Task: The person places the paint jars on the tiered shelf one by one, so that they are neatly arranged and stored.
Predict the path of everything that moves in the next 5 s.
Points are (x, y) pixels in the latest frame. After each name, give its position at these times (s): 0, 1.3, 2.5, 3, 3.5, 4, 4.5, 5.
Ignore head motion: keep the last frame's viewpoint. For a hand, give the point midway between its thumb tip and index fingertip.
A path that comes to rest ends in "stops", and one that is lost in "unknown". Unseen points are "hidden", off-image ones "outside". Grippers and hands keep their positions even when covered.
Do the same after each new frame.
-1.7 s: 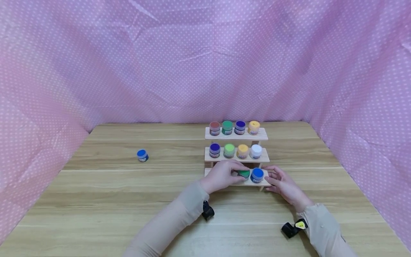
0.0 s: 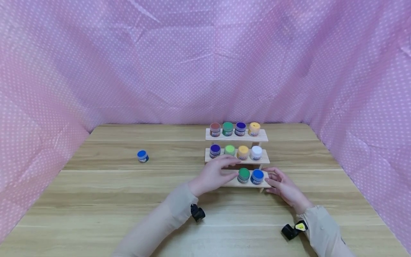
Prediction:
left hand: (240, 170) (182, 160) (138, 152) (139, 153) (140, 154) (140, 157) stops

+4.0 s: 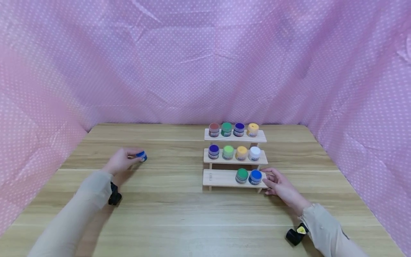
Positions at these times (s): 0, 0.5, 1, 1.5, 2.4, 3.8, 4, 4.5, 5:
blue paint jar: (141, 156) (142, 156) (142, 156) (142, 155) (155, 151) (210, 171) (215, 173) (229, 176) (229, 176)
left hand: (139, 157) (139, 157) (140, 157) (141, 154) (153, 150) (211, 172) (218, 174) (231, 178) (231, 178)

